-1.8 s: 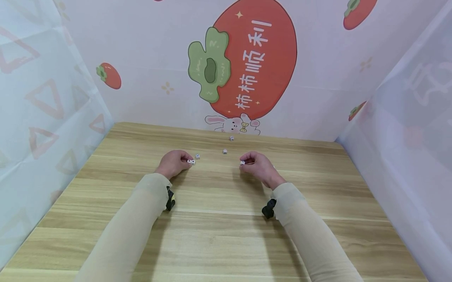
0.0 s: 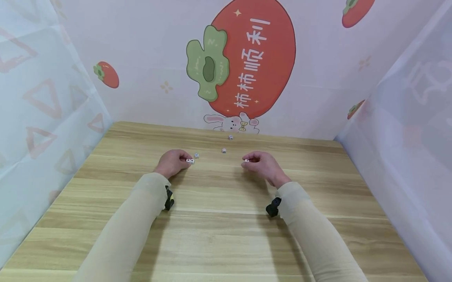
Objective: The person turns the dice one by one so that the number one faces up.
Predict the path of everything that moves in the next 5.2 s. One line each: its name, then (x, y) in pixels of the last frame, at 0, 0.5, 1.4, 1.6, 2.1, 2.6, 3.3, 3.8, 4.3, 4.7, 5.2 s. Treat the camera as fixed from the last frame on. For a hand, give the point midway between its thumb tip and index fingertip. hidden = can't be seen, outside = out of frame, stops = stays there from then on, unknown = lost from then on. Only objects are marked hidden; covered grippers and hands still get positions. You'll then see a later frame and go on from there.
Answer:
small white die: (246, 161) (265, 156) (278, 167) stops
left hand: (186, 163) (187, 163) (186, 163) (186, 163) (186, 163) (186, 162) (185, 162) (187, 158) (193, 151) (195, 156) (196, 155)
right hand: (239, 162) (259, 157) (273, 168) stops

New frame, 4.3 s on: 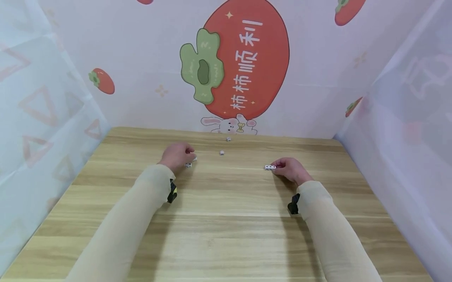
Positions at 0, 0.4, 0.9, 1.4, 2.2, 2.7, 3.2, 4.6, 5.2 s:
small white die: (195, 157) (195, 158) hidden hidden (209, 165) (212, 169) stops
left hand: (190, 154) (192, 159) (193, 158) (198, 157) (206, 166) (210, 171) (210, 173) stops

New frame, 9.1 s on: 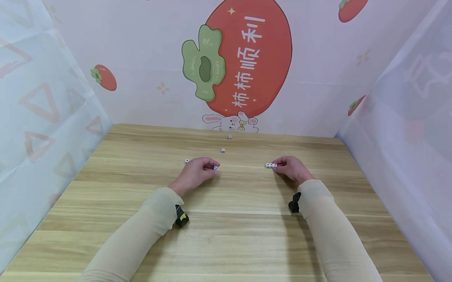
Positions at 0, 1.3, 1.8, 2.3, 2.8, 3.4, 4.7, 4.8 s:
small white die: (216, 168) (215, 167) (215, 167) (216, 167) (215, 168) (215, 167) (207, 163) (204, 160)
left hand: (215, 170) (215, 169) (214, 168) (215, 169) (215, 169) (214, 169) (206, 164) (204, 162)

